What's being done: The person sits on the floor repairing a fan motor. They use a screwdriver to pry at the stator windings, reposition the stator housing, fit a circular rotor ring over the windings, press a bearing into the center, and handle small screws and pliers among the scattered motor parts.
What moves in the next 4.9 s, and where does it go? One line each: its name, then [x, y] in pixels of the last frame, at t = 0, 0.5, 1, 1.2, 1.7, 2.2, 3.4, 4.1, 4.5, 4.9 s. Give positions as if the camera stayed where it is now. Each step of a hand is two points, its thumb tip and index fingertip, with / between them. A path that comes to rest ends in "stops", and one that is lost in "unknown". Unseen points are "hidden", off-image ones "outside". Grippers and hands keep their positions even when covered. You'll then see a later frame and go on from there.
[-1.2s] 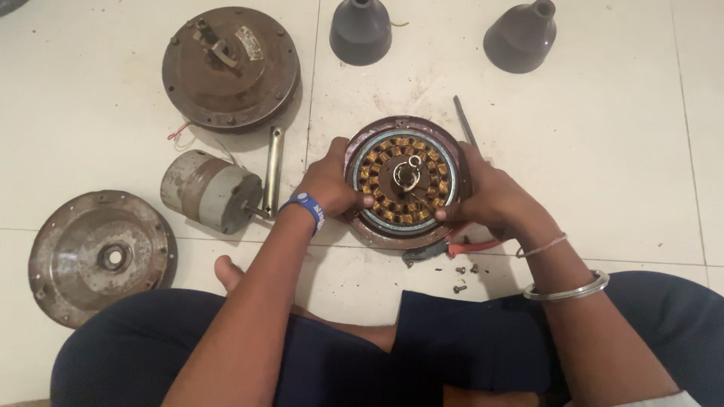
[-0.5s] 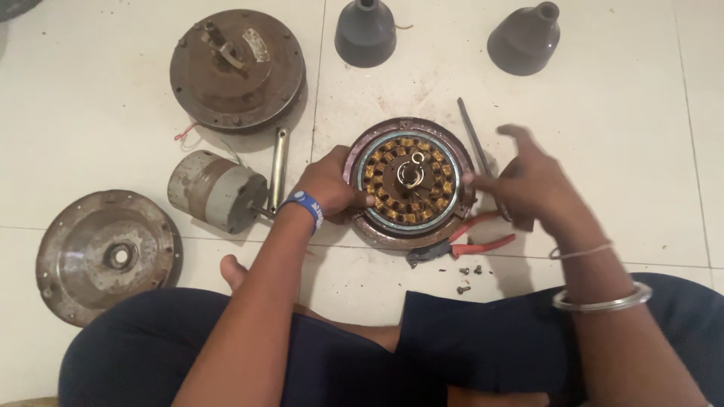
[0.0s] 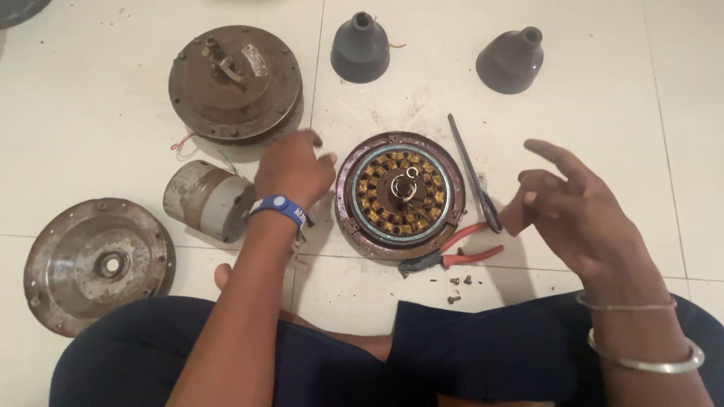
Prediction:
open fan motor housing with copper stator windings: [400, 194] [400, 194] [400, 194] [402, 195] [403, 195] [405, 194] [395, 191] [393, 190] [400, 177] [403, 174]
small brown sandpaper piece: [517, 214] [468, 212] [478, 220] hidden hidden hidden hidden hidden [503, 212] [503, 212]
left hand: [335, 155]/[320, 143] [378, 163]/[372, 162] [422, 181]/[407, 161] [421, 182]/[411, 171] [416, 187]/[413, 180] [426, 187]/[416, 176] [412, 175]/[402, 163] [414, 178]/[398, 170] [418, 163]/[405, 154] [422, 157]/[409, 153]
right hand: [528, 197]/[522, 150] [483, 201]/[472, 194] [483, 199]/[483, 170] [460, 206]/[437, 170] [454, 239]/[435, 185] [469, 203]/[467, 179] [449, 220]/[442, 216] [450, 192]/[454, 159] [464, 206]/[462, 179] [404, 359]/[386, 355]

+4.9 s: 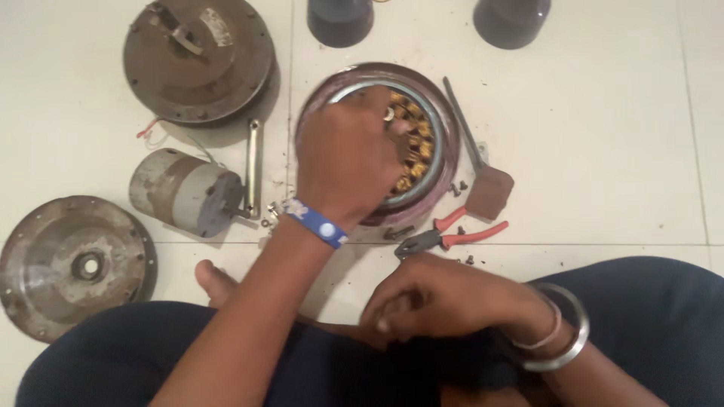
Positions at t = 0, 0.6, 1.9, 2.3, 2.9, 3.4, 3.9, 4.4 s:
left hand: [396, 124]/[382, 121] [401, 143]/[385, 139] [389, 132]/[374, 131] [388, 138]/[375, 136] [384, 144]/[372, 142] [387, 151]/[385, 136] [373, 146]/[381, 135] [376, 144]/[379, 127]
right hand: [386, 338]/[369, 335] [464, 140]/[457, 129] [429, 217]/[429, 219] [427, 209]/[428, 214] [421, 222]/[425, 224] [428, 174]/[414, 141] [415, 181]/[404, 179] [398, 183]/[389, 147]

